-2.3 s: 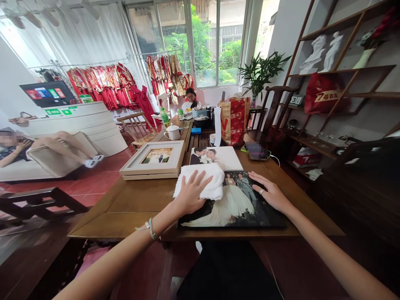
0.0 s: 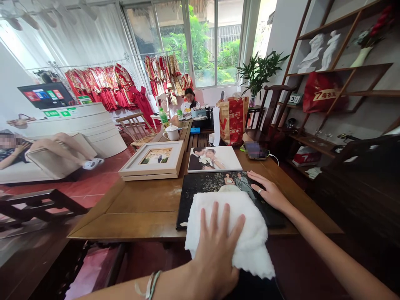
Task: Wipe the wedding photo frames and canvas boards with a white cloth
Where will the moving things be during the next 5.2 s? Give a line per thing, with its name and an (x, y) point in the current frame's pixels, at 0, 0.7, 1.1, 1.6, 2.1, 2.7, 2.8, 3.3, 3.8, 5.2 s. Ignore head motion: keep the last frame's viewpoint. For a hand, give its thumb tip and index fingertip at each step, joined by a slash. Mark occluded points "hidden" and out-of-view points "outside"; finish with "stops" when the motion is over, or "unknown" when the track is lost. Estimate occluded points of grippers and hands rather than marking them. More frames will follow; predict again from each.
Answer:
white cloth: (227, 230) (225, 192) (236, 204) (238, 188) (231, 187) (246, 230) (246, 231) (227, 175) (237, 213) (206, 199)
left hand: (239, 264)/(243, 214) (236, 215)/(237, 184) (249, 230)/(248, 194) (253, 210)/(250, 184) (246, 204)/(241, 180) (260, 259)/(260, 216) (261, 266)/(263, 221) (237, 191)/(239, 171) (248, 243)/(253, 205) (208, 224)/(224, 194)

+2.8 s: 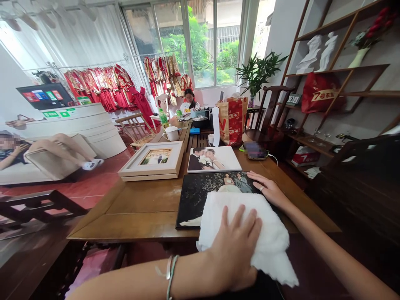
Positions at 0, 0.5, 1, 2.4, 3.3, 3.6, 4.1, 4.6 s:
white cloth: (246, 231) (227, 176) (237, 213) (206, 199) (198, 187) (204, 231) (198, 179) (203, 224)
left hand: (261, 266)/(263, 221) (237, 191)/(239, 172) (248, 243)/(252, 205) (208, 224)/(224, 194) (204, 206)/(213, 185) (204, 262)/(222, 219) (205, 190)/(210, 175) (203, 255)/(220, 214)

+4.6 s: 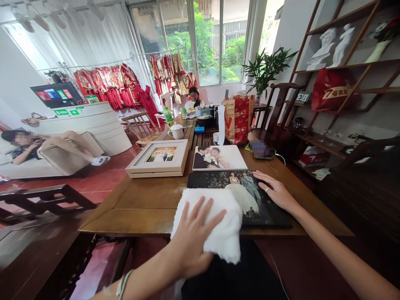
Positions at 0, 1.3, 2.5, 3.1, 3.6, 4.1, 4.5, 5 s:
white cloth: (208, 222) (207, 186) (206, 176) (222, 192) (217, 202) (227, 176) (244, 221) (233, 175)
left hand: (208, 252)/(224, 213) (211, 202)/(220, 182) (214, 191)/(220, 173) (227, 213)/(237, 188) (220, 224)/(232, 195) (236, 192)/(239, 173) (258, 250)/(257, 208) (248, 188)/(244, 170)

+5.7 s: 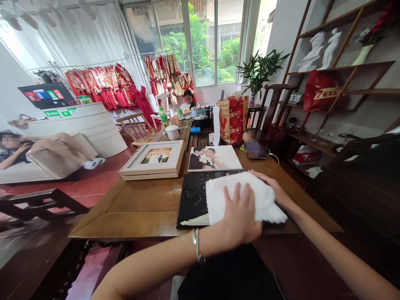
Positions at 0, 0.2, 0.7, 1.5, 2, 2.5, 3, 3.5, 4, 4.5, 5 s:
white cloth: (242, 198) (232, 175) (256, 233) (244, 234) (210, 176) (222, 221) (203, 185) (207, 196) (199, 196) (200, 187) (198, 202)
left hand: (263, 221)/(253, 190) (248, 188)/(242, 170) (275, 272)/(272, 223) (263, 268)/(258, 218) (222, 188)/(222, 171) (234, 251)/(243, 213) (212, 203)/(218, 181) (211, 216)/(220, 188) (202, 217)/(213, 192) (202, 204)/(210, 182) (199, 224)/(210, 200)

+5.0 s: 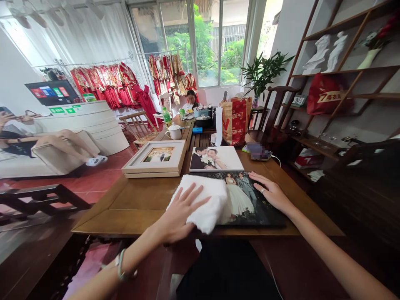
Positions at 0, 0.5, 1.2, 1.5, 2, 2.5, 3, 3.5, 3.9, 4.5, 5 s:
white cloth: (199, 201) (200, 184) (202, 226) (202, 179) (212, 231) (201, 175) (220, 218) (203, 172) (229, 230) (217, 177) (232, 206)
left hand: (200, 223)/(212, 199) (200, 200)/(209, 182) (195, 254)/(216, 220) (204, 194)/(212, 176) (206, 266)/(227, 218) (207, 189)/(214, 171) (219, 248)/(238, 210) (211, 183)/(216, 168) (221, 257)/(250, 223) (224, 193)/(231, 173) (241, 234)/(249, 200)

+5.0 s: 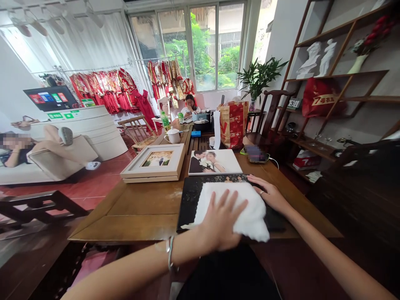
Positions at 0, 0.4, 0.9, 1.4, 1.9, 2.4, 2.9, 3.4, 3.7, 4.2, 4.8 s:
white cloth: (231, 209) (232, 177) (247, 222) (236, 187) (230, 208) (238, 204) (214, 190) (239, 234) (212, 199) (217, 194) (206, 185)
left hand: (242, 238)/(249, 203) (245, 191)/(243, 172) (265, 256)/(263, 212) (251, 208)/(246, 182) (244, 236)/(244, 199) (251, 230)/(252, 197) (224, 208)/(228, 184) (243, 268)/(257, 220) (214, 220)/(229, 191) (222, 216)/(235, 189) (210, 200)/(219, 178)

